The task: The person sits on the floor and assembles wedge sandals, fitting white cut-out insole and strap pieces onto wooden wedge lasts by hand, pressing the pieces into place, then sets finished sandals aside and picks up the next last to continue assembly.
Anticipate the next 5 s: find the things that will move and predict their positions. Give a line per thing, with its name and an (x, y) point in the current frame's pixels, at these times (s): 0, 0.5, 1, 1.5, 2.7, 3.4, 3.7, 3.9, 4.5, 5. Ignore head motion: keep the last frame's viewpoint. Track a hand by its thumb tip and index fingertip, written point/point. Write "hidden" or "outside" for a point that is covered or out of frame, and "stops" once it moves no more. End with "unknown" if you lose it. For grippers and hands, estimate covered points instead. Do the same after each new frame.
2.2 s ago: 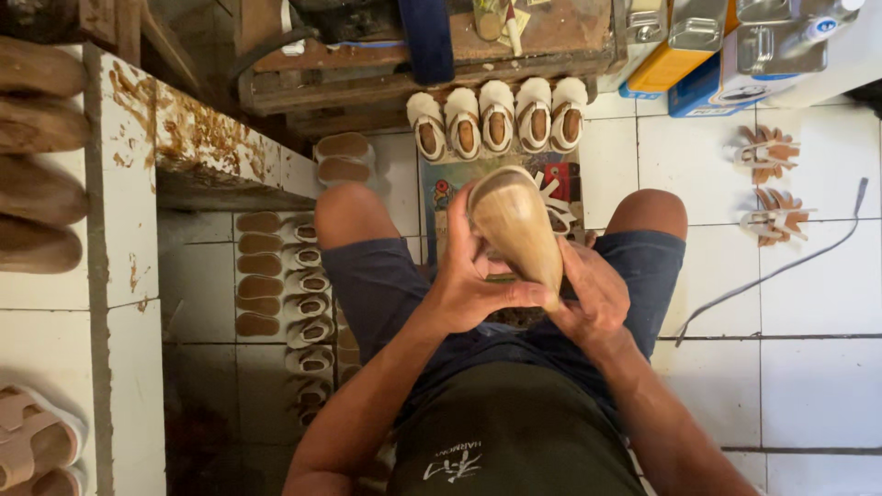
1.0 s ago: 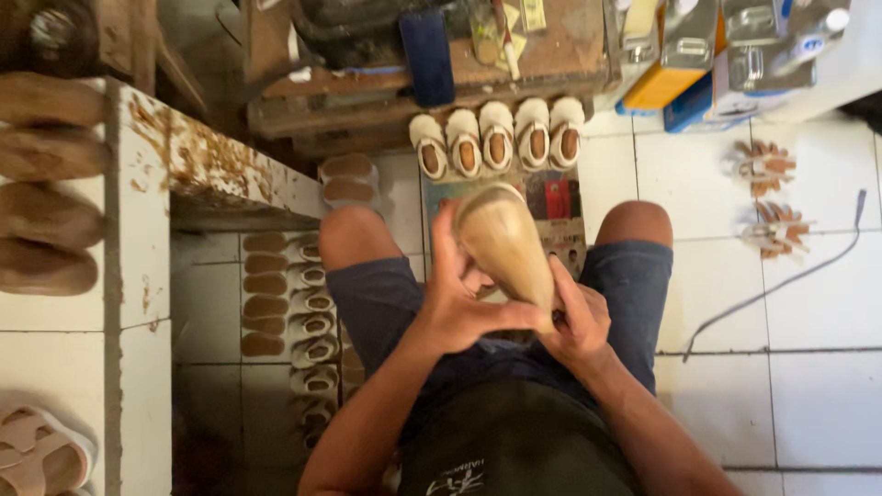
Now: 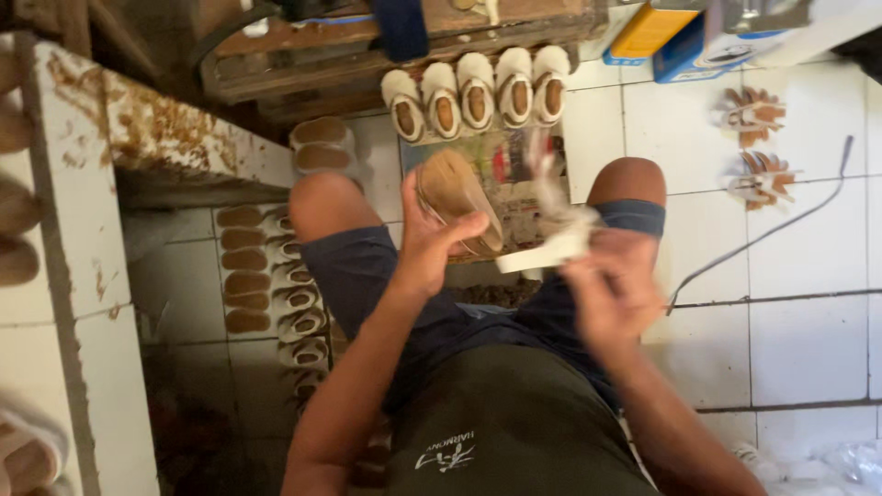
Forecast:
wooden shoe last with insole: (458, 203) (499, 230) (507, 254) (509, 316) (519, 391) (520, 392) (521, 391) (521, 393) (518, 394) (487, 403)
white cut-out sandal upper: (554, 227) (473, 205) (496, 207) (510, 284) (518, 349) (520, 350) (520, 349) (519, 351) (516, 355) (487, 371)
left hand: (481, 219)/(427, 162) (479, 241)/(492, 218) (510, 260)/(488, 195) (511, 348)/(494, 250) (489, 417)/(506, 320) (511, 377)/(505, 334) (514, 376)/(508, 334) (513, 375)/(508, 336) (507, 381)/(502, 339) (469, 397)/(458, 346)
right hand: (569, 256)/(579, 256) (507, 261)/(519, 255) (521, 267)/(569, 232) (523, 295)/(517, 285) (523, 375)/(516, 347) (523, 374)/(512, 345) (524, 371)/(516, 345) (525, 375)/(514, 348) (522, 377)/(507, 337) (518, 383)/(509, 376)

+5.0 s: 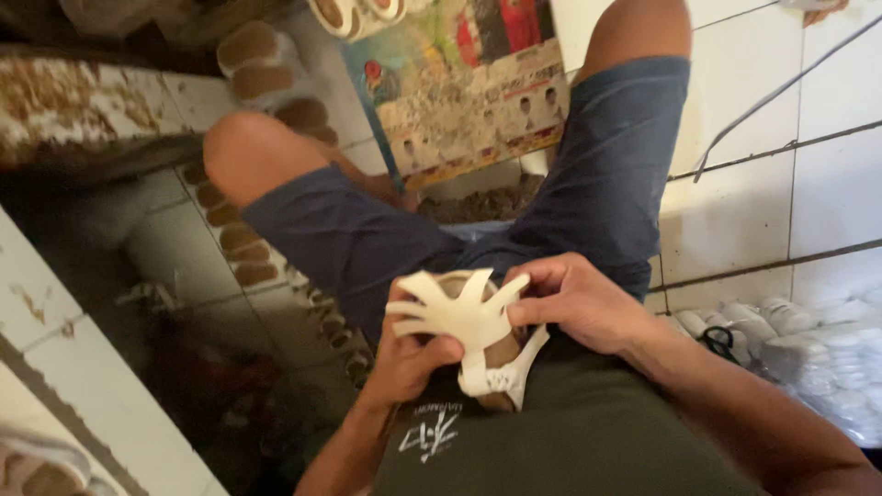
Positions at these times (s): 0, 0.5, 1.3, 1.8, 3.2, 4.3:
wooden shoe last with insole: (482, 344) (476, 346) (490, 338) (535, 331) (542, 320) (499, 341)
white cut-out sandal upper: (469, 322) (460, 329) (485, 312) (541, 302) (547, 298) (504, 321)
left hand: (457, 347)/(441, 286) (447, 355)/(431, 289) (475, 337)/(462, 274) (507, 322)/(496, 297) (491, 288)/(501, 288) (485, 334)/(462, 252)
right hand: (514, 316)/(505, 308) (509, 306)/(493, 309) (515, 337)/(487, 231) (562, 314)/(533, 271) (578, 292)/(538, 251) (513, 344)/(504, 229)

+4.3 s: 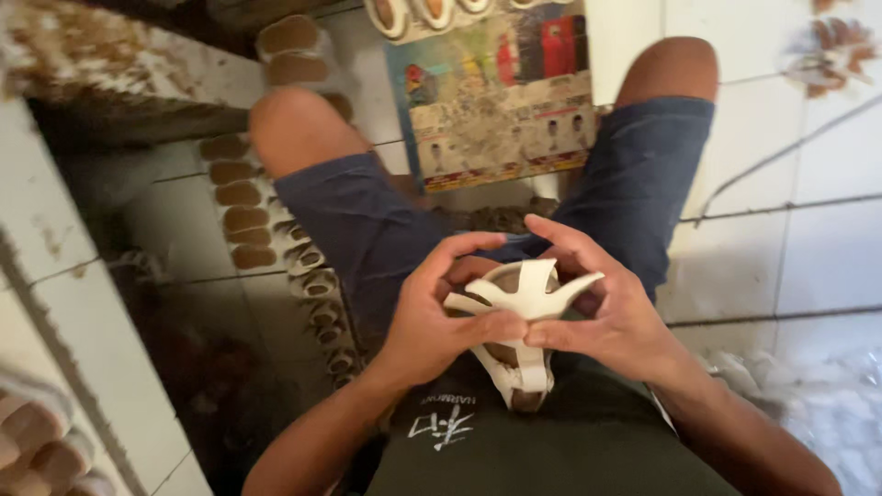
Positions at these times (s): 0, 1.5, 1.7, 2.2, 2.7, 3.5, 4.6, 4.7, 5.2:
wooden shoe last with insole: (521, 333) (528, 344) (527, 349) (528, 377) (500, 337) (512, 364) (529, 371) (524, 353) (533, 336)
white cut-out sandal upper: (528, 314) (538, 338) (538, 350) (539, 389) (497, 322) (506, 363) (539, 372) (533, 353) (535, 323)
left hand: (511, 323)/(494, 245) (525, 343)/(523, 292) (525, 360)/(516, 296) (526, 415)/(519, 360) (473, 319)/(470, 270) (488, 375)/(490, 314) (526, 403)/(534, 336) (523, 367)/(518, 283) (489, 297)/(498, 297)
right hand: (535, 337)/(536, 230) (565, 304)/(546, 285) (575, 333)/(552, 305) (570, 382)/(549, 353) (537, 288)/(520, 272) (530, 311)/(428, 252) (561, 336)/(474, 259) (551, 307)/(507, 211) (569, 309)/(558, 251)

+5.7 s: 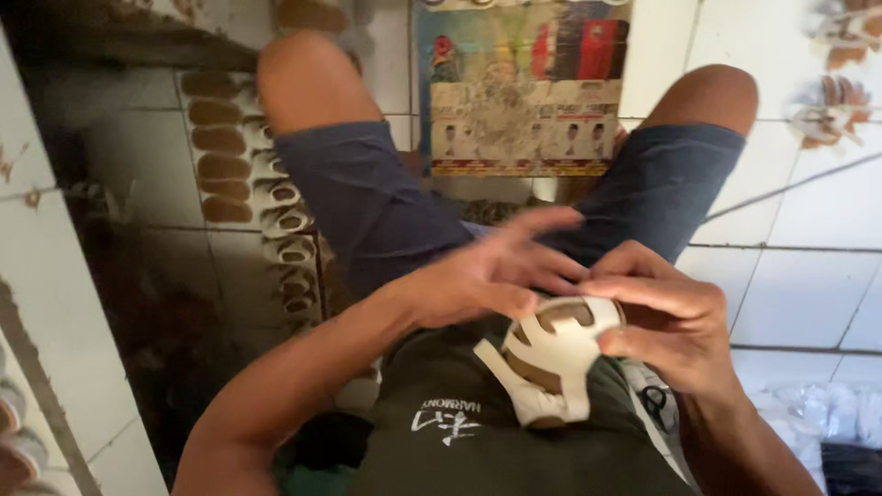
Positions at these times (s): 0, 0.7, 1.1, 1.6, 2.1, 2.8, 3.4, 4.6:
wooden shoe last with insole: (554, 358) (539, 373) (540, 340) (545, 197) (528, 227) (628, 80) (410, 153) (423, 157)
white cut-out sandal upper: (558, 347) (541, 369) (544, 325) (519, 174) (503, 206) (627, 71) (411, 162) (424, 152)
left hand: (534, 306)/(573, 223) (520, 329)/(516, 321) (529, 302)/(540, 270) (520, 185)/(528, 158) (484, 239)/(493, 181) (574, 163)/(544, 133) (405, 156)/(388, 141) (419, 189)/(397, 161)
right hand: (594, 343)/(585, 286) (570, 392)/(554, 318) (569, 321)/(580, 227) (564, 247)/(613, 194) (553, 285)/(596, 250) (626, 163)/(629, 144) (408, 157)/(399, 137) (419, 176)/(418, 95)

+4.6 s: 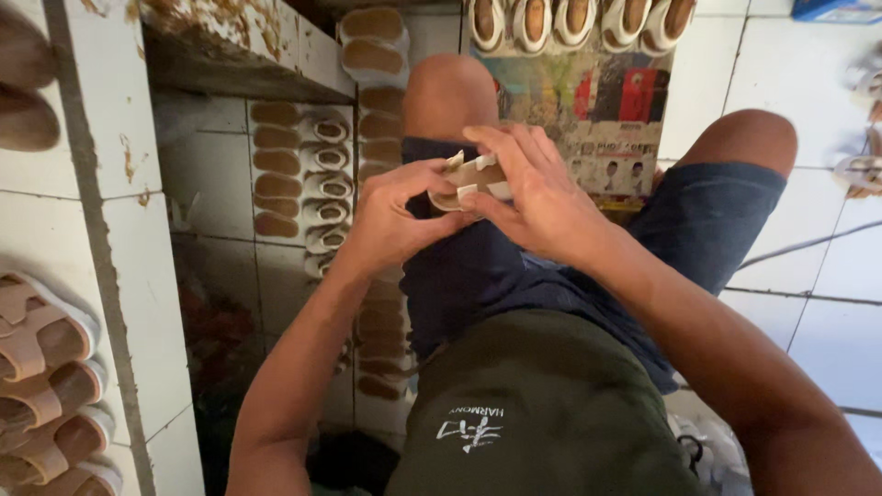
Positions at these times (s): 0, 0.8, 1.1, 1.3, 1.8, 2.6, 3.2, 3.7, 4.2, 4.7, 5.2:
wooden shoe last with insole: (475, 186) (500, 222) (496, 223) (518, 219) (515, 157) (516, 184) (506, 174) (497, 171) (487, 193) (558, 116) (594, 146)
white cut-out sandal upper: (477, 182) (506, 237) (503, 236) (521, 226) (510, 151) (520, 166) (508, 191) (503, 190) (485, 206) (555, 114) (594, 132)
left hand: (469, 214)/(452, 188) (467, 252)/(458, 236) (466, 254)/(455, 235) (478, 260)/(464, 234) (460, 206)/(527, 206) (468, 202)/(529, 204) (481, 207)/(465, 192) (473, 209)/(451, 197) (480, 224)/(467, 202) (536, 187)/(509, 183) (572, 207)/(563, 97)
right hand: (471, 203)/(476, 132) (483, 199)/(472, 184) (476, 196)/(475, 187) (505, 187)/(482, 163) (521, 90)/(493, 112) (516, 154)/(546, 138) (491, 165)/(476, 136) (481, 148)/(473, 137) (500, 206)/(487, 188) (573, 181)/(598, 109) (604, 190)/(596, 123)

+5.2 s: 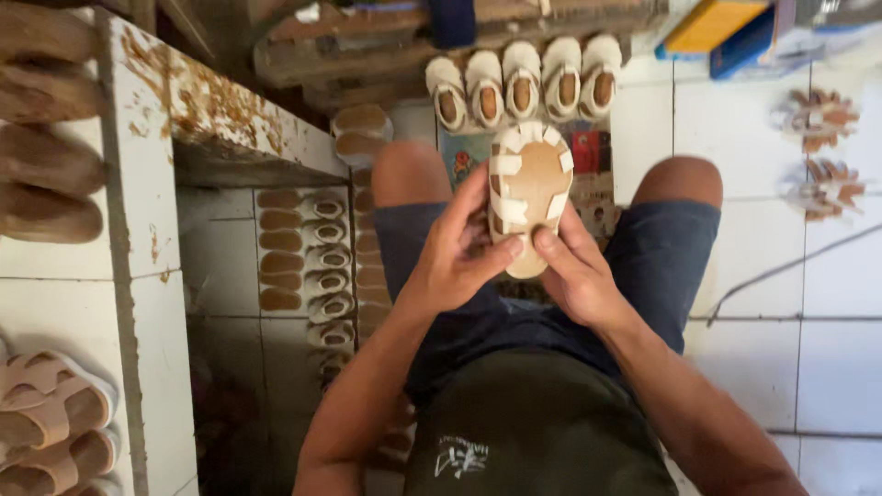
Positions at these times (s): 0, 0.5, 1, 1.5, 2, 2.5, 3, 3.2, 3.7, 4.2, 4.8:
wooden shoe last with insole: (529, 197) (529, 210) (534, 276) (531, 311) (540, 325) (519, 244) (521, 237) (524, 236) (569, 268) (567, 270) (528, 316)
white cut-out sandal upper: (526, 186) (529, 200) (533, 265) (531, 304) (540, 311) (522, 263) (524, 257) (528, 244) (569, 268) (569, 266) (529, 323)
left hand: (517, 246)/(497, 162) (522, 255)/(498, 182) (528, 281)/(524, 243) (512, 288)/(523, 272) (538, 300)/(545, 298) (468, 214)/(535, 200) (479, 201)/(546, 195) (528, 250)/(495, 196) (570, 297)/(557, 242) (569, 301)/(556, 249) (528, 312)/(518, 244)
right hand: (543, 231)/(532, 180) (542, 243)/(548, 193) (551, 271)/(531, 255) (551, 281)/(535, 266) (554, 306)/(541, 283) (563, 298)/(559, 278) (584, 281)/(569, 265) (586, 255)/(547, 245) (578, 208)/(553, 225) (581, 228)/(555, 252) (557, 332)/(526, 329)

